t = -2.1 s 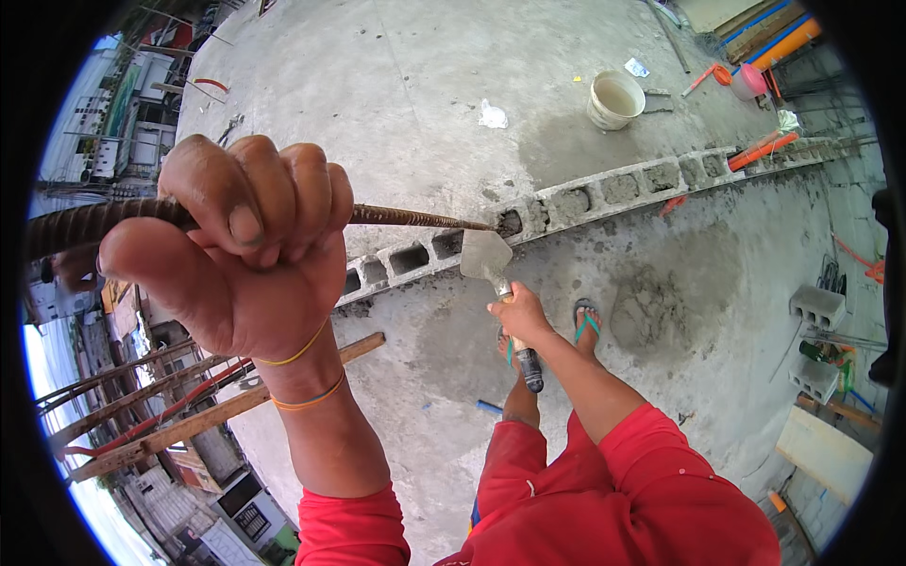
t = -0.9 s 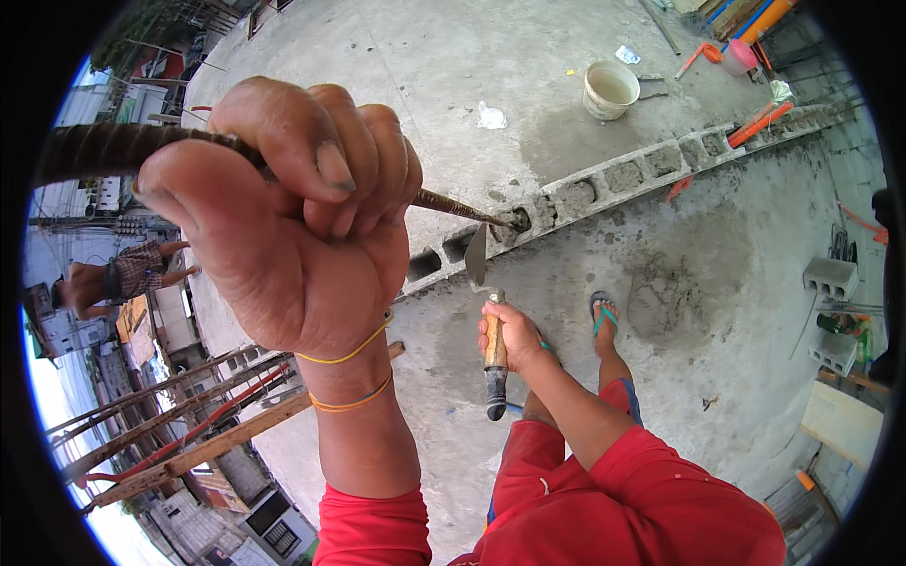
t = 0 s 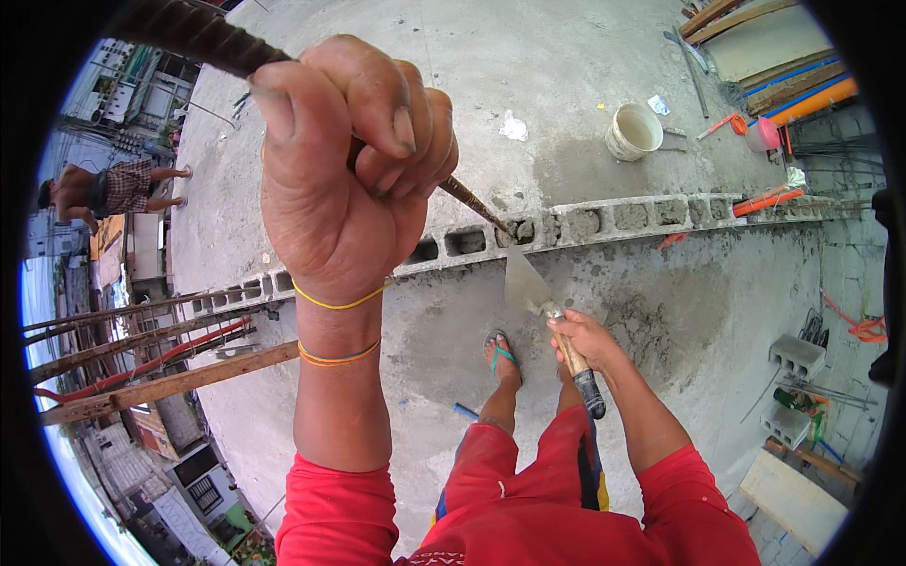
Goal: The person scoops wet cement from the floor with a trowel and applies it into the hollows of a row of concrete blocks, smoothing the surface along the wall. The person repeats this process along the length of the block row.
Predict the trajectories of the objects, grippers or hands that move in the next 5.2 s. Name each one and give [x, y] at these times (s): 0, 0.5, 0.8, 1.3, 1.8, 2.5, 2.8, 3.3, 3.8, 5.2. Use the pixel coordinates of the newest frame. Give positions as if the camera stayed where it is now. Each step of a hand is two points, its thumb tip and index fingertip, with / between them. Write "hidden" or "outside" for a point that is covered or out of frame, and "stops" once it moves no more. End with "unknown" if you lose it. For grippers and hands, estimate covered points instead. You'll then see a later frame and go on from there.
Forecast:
steel trowel with wooden handle: [551, 313] [542, 273] [558, 262] [549, 266] [648, 379] [650, 422] [624, 383] [614, 425] [631, 385] [641, 390]
long ribbed steel rebar: [411, 160] [350, 179] [377, 180] [385, 184] [553, 130] [429, 257] stops
left hand: [204, 112]/[372, 145] [257, 146]/[327, 180] [194, 165]/[332, 180] [209, 165]/[341, 188] [608, 23]/[603, 61] [538, 346]/[530, 325] [563, 444]/[562, 439] [517, 466]/[522, 445] [515, 464]/[516, 444] [528, 446]/[512, 429]
right hand: [548, 324]/[552, 323] [523, 295]/[536, 290] [531, 285]/[540, 278] [527, 288]/[536, 280] [628, 393]/[638, 387] [646, 421]/[641, 430] [626, 382]/[624, 391] [605, 426]/[607, 429] [626, 388]/[634, 389] [634, 404]/[638, 399]

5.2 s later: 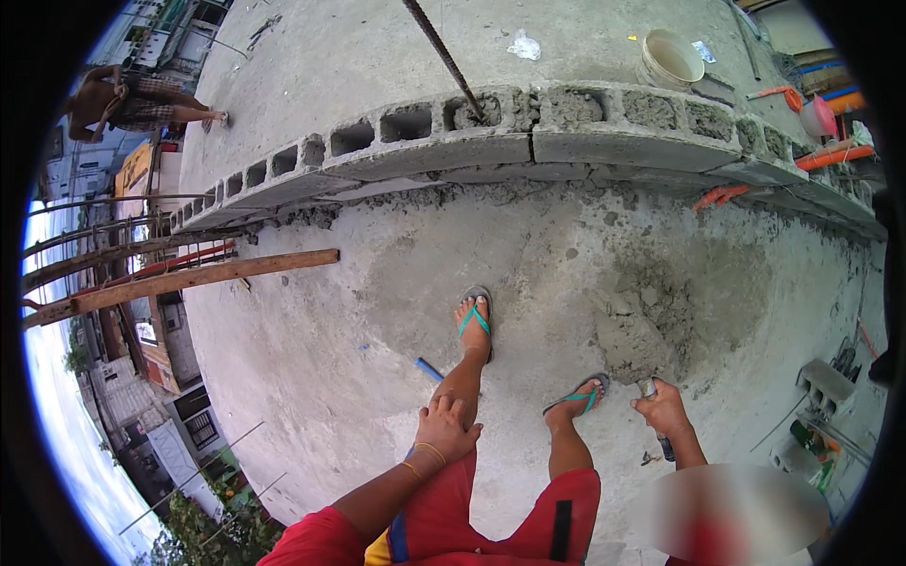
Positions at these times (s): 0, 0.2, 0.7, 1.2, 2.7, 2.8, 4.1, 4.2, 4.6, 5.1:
steel trowel with wooden handle: [647, 386] [607, 315] [431, 114] [453, 141] [352, 136] [353, 138] [432, 186] [467, 210] [660, 391] [654, 358]
left hand: [476, 429]/[460, 402] [476, 419]/[456, 396] [472, 402]/[456, 382] [471, 396]/[457, 375] [470, 398]/[461, 383] [467, 396]/[459, 381] [467, 390]/[456, 374] [465, 391]/[452, 375] [468, 418]/[453, 397] [483, 458]/[474, 436]
right hand: [633, 403]/[640, 398] [598, 343]/[607, 334] [442, 128]/[451, 108] [462, 154]/[460, 128] [364, 142]/[367, 132] [365, 144]/[369, 132] [428, 197]/[436, 212] [455, 227]/[462, 240] [653, 401]/[664, 393] [653, 373]/[657, 365]

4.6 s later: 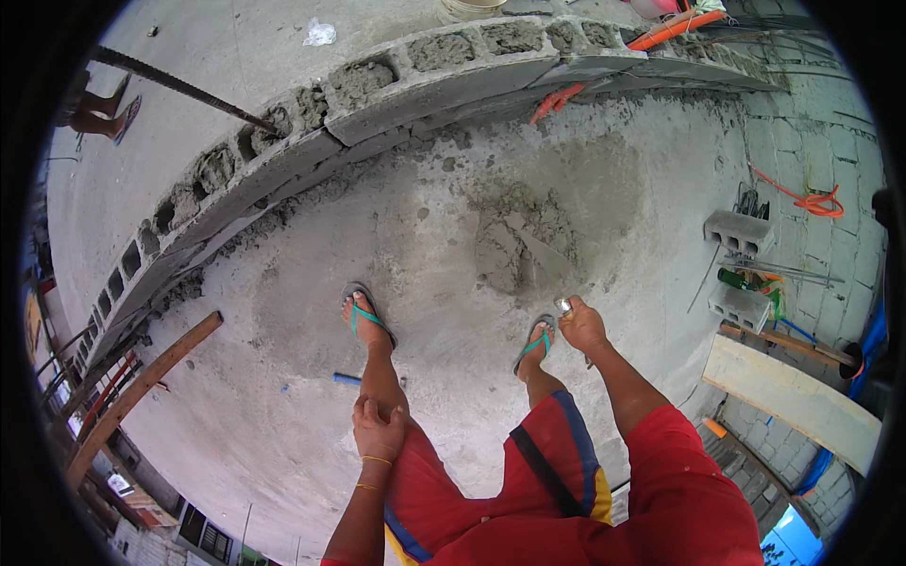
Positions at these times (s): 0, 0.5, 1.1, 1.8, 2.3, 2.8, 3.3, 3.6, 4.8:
steel trowel with wooden handle: [563, 304] [547, 273] [548, 307] [552, 303] [531, 313] [525, 293] [555, 304] [498, 285] [166, 202]
left hand: [398, 412]/[375, 399] [434, 438]/[414, 422] [427, 433]/[408, 418] [428, 433]/[410, 420] [418, 436]/[401, 422] [421, 444]/[405, 428] [434, 429]/[410, 414] [418, 413]/[391, 400] [379, 385]/[361, 378]
right hand: [560, 316]/[569, 304] [554, 286]/[554, 277] [553, 314]/[557, 306] [557, 315]/[560, 305] [528, 324]/[539, 317] [515, 304]/[518, 304] [547, 319]/[548, 314] [503, 313]/[503, 302] [175, 211]/[174, 191]

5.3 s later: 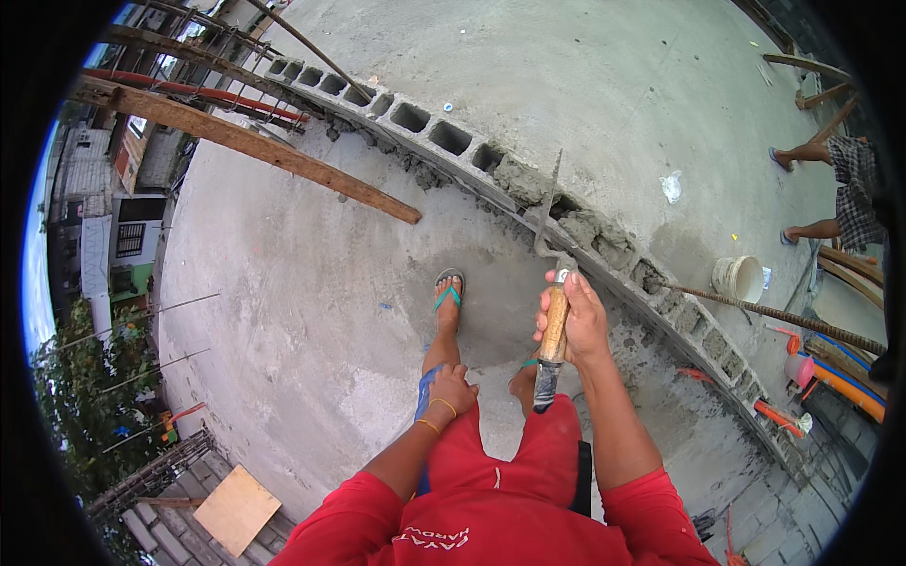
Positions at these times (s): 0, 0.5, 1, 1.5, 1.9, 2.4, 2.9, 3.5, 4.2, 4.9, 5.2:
steel trowel with wooden handle: [563, 267] [543, 250] [527, 239] [533, 241] [507, 239] [535, 252] [539, 388] [567, 444] [570, 433] [570, 436] [536, 460]
left hand: [475, 390]/[463, 370] [442, 365]/[435, 346] [434, 358]/[428, 341] [439, 376]/[431, 355] [441, 380]/[432, 365] [437, 368]/[429, 351] [418, 361]/[417, 335] [416, 410]/[420, 385] stops
right hand: [573, 276]/[551, 284] [552, 243]/[527, 257] [542, 235]/[514, 248] [543, 238]/[519, 250] [518, 235]/[497, 249] [541, 251]/[520, 259] [529, 381]/[531, 387] [560, 442]/[560, 446] [562, 429]/[562, 431] [572, 432]/[560, 435] [546, 453]/[532, 454]

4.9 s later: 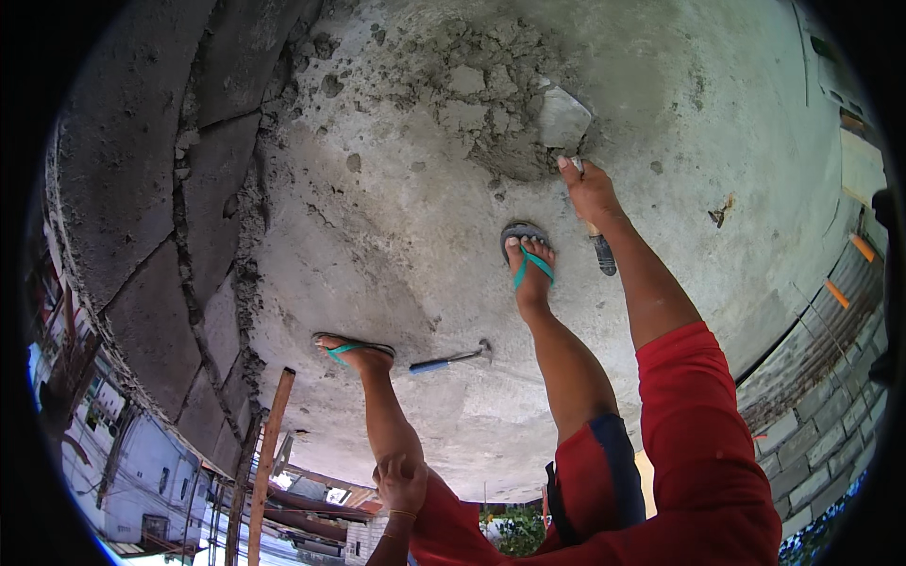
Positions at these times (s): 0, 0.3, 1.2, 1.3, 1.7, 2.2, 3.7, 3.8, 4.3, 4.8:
steel trowel with wooden handle: [575, 163] [610, 253] [340, 369] [216, 425] [125, 421] [138, 417] [158, 420] [161, 425] [148, 436] [161, 446]
left hand: [421, 468]/[402, 458] [425, 467]/[405, 457] [397, 465]/[380, 452] [389, 467]/[374, 453] [354, 472]/[352, 453] [331, 468]/[330, 445] [345, 463]/[356, 444] [342, 464]/[354, 446] [328, 467]/[341, 447] [324, 464]/[337, 444]
right hand: [562, 164]/[572, 182] [598, 231]/[595, 256] [316, 374]/[388, 383] [215, 435]/[251, 442] [131, 433]/[115, 417] [148, 434]/[134, 418] [162, 431]/[163, 413] [164, 434]/[156, 417] [155, 444]/[144, 432] [161, 454]/[151, 443]

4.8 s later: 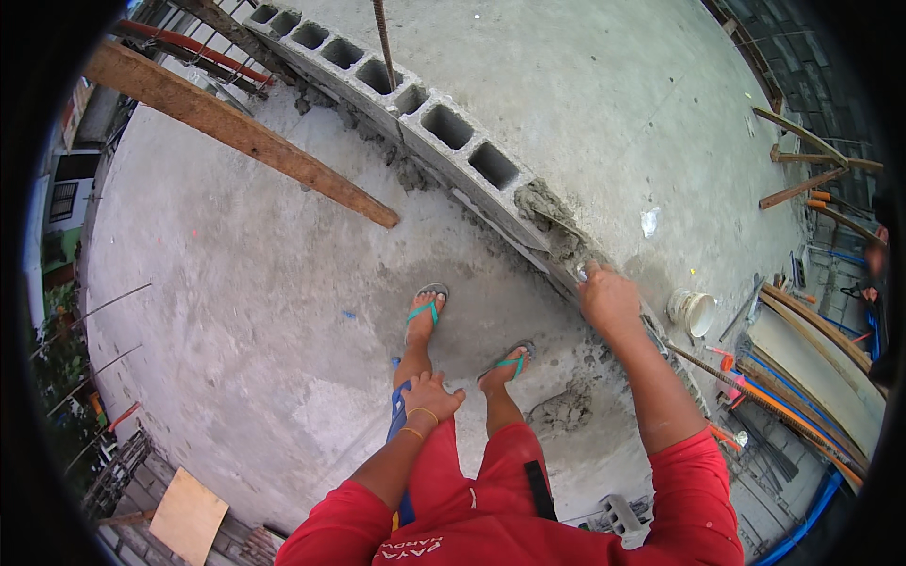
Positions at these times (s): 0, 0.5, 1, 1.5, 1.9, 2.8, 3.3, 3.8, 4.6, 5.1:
steel trowel with wooden handle: [583, 270] [532, 254] [524, 253] [547, 431] [503, 469] [543, 436] [523, 445] [553, 455] [553, 219] [566, 237]
left hand: [460, 394]/[438, 376] [451, 381]/[428, 362] [440, 397]/[419, 373] [410, 435]/[403, 415] [414, 436]/[409, 420] [413, 433]/[406, 415] [414, 442]/[408, 423] [434, 440]/[420, 418] [459, 396]/[441, 373] [455, 393]/[438, 374]
right hand: [589, 289]/[600, 275] [527, 268]/[543, 256] [517, 279]/[531, 257] [551, 429]/[539, 434] [507, 464]/[494, 468] [544, 436]/[536, 441] [518, 444]/[515, 447] [545, 455]/[547, 453] [536, 234]/[550, 232] [555, 256]/[571, 237]

